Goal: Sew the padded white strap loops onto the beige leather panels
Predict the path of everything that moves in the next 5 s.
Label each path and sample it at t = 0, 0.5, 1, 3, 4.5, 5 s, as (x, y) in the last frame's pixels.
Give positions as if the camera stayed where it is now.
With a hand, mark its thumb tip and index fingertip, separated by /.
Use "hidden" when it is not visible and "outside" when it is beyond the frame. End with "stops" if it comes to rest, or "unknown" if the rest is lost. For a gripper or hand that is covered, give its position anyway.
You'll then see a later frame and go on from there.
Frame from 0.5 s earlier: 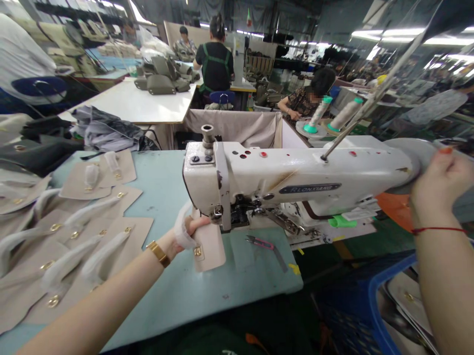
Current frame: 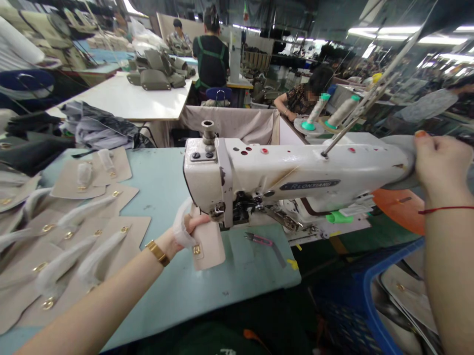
beige leather panel with white strap loop: (205, 237) (210, 236) (207, 234) (199, 227) (193, 216) (190, 223)
left hand: (214, 216)/(217, 211) (215, 223)/(209, 215) (219, 225)/(212, 215) (193, 224)/(198, 221) (213, 222)/(204, 230) unknown
right hand: (414, 140)/(414, 152) (353, 211)/(346, 198) (229, 226)/(225, 233) (218, 235)/(215, 247) (222, 267)/(218, 271) (222, 267)/(218, 271)

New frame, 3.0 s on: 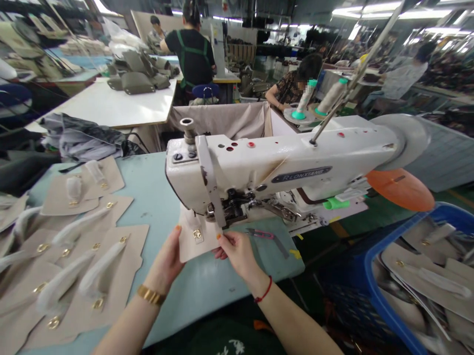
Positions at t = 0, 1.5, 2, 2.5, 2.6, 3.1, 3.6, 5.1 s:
beige leather panel with white strap loop: (197, 229) (190, 219) (187, 226) (185, 233) (185, 233) (179, 244) (176, 245) (182, 224)
left hand: (191, 227)/(196, 223) (211, 222)/(203, 231) unknown
right hand: (216, 234)/(215, 246) (226, 265)/(222, 270) (225, 265)/(222, 269) (225, 230)/(219, 241) (215, 225)/(213, 241) (214, 226)/(218, 240) (217, 228)/(224, 245) (214, 218)/(209, 232)

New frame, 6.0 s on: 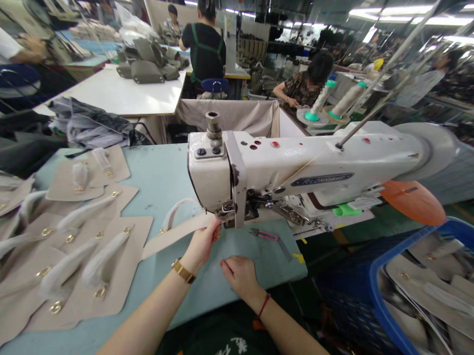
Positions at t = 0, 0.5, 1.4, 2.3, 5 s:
beige leather panel with white strap loop: (180, 230) (178, 233) (181, 251) (200, 281) hidden
left hand: (223, 219)/(215, 229) (222, 215)/(215, 227) (213, 210)/(216, 202) (222, 219)/(218, 222) unknown
right hand: (224, 263)/(226, 273) (224, 263)/(227, 275) (212, 221)/(207, 233) (218, 227)/(224, 242) (447, 145)/(442, 143)

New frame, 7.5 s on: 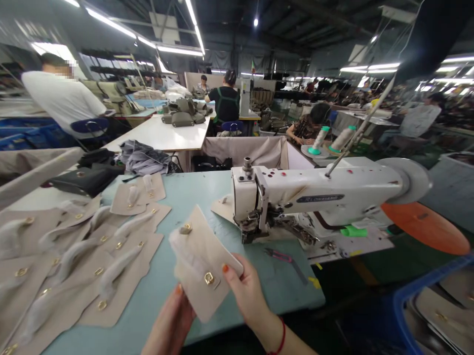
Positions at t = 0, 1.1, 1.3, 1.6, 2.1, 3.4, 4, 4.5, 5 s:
beige leather panel with white strap loop: (224, 208) (224, 208) (224, 208) (224, 208) (224, 208) (224, 208) (224, 208) (224, 208) (215, 201)
beige leather panel with white strap loop: (203, 261) (221, 227) (223, 228) (221, 227) (219, 225) (211, 236) (217, 259) (220, 258) (220, 258)
left hand: (183, 282)/(194, 279) (223, 224)/(222, 222) (227, 233)/(227, 234) (228, 236)/(226, 244) (227, 233)/(224, 242) (229, 244)/(228, 251) (244, 255)/(247, 264) (215, 226)/(215, 226) (218, 201)/(216, 204)
right hand: (225, 265)/(220, 261) (244, 236)/(239, 251) (243, 238)/(239, 251) (241, 240)/(239, 254) (242, 234)/(236, 249) (238, 234)/(234, 251) (244, 234)/(251, 249) (277, 256)/(275, 249) (283, 261)/(280, 255)

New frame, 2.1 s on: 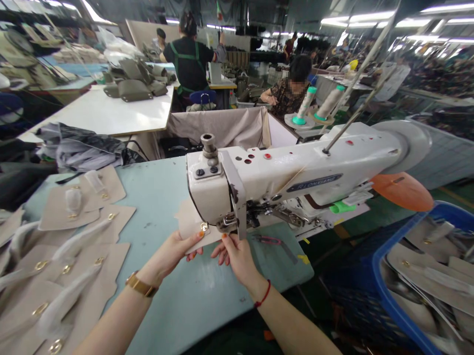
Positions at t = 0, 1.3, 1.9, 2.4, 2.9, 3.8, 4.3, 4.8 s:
beige leather panel with white strap loop: (197, 199) (197, 199) (197, 199) (197, 199) (188, 194) (156, 139) hidden hidden
beige leather panel with white strap loop: (196, 223) (187, 238) (198, 262) (202, 259) (202, 259) (202, 259) (201, 256) (184, 263)
pink thread snips: (271, 241) (271, 241) (271, 241) (266, 243) (273, 247) (275, 254) (269, 253) (269, 253)
left hand: (205, 233)/(203, 242) (209, 246)/(210, 253) (228, 254)/(234, 261) (186, 230)/(187, 228) (191, 193)/(189, 198) (170, 160)/(168, 155) (207, 276)/(205, 254) (214, 252)/(215, 230)
right hand: (223, 232)/(219, 248) (219, 232)/(217, 252) (226, 230)/(236, 245) (266, 242)/(264, 235) (273, 250)/(269, 243) (274, 255)/(271, 261) (234, 243)/(233, 254) (228, 245)/(227, 261)

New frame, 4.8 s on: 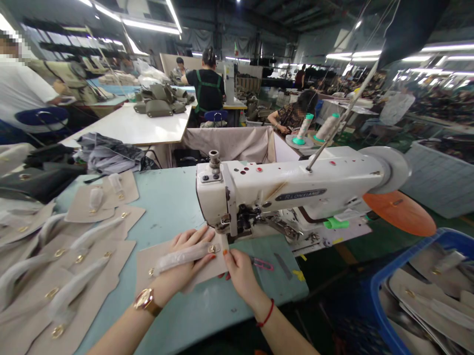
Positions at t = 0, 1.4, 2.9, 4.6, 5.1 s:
beige leather panel with white strap loop: (182, 262) (183, 252) (178, 248) hidden (187, 249)
left hand: (211, 254)/(213, 234) (210, 243)/(212, 232) (210, 236)/(206, 236) unknown
right hand: (224, 249)/(222, 265) (225, 249)/(218, 260) (224, 242)/(220, 259) (224, 266)/(219, 281) (221, 271)/(216, 285)

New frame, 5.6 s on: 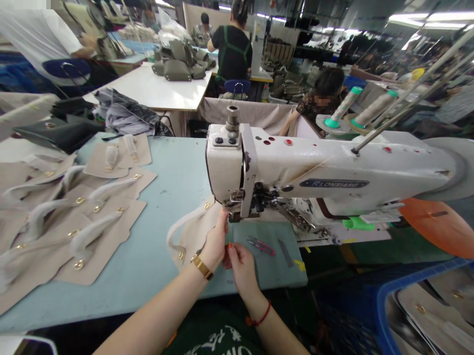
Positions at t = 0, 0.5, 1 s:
beige leather panel with white strap loop: (196, 237) (201, 247) (194, 243)
left hand: (226, 209)/(227, 222) (215, 212)/(218, 210) (230, 207)/(232, 205)
right hand: (229, 243)/(224, 253) (228, 217)/(217, 217) (221, 217)/(219, 230)

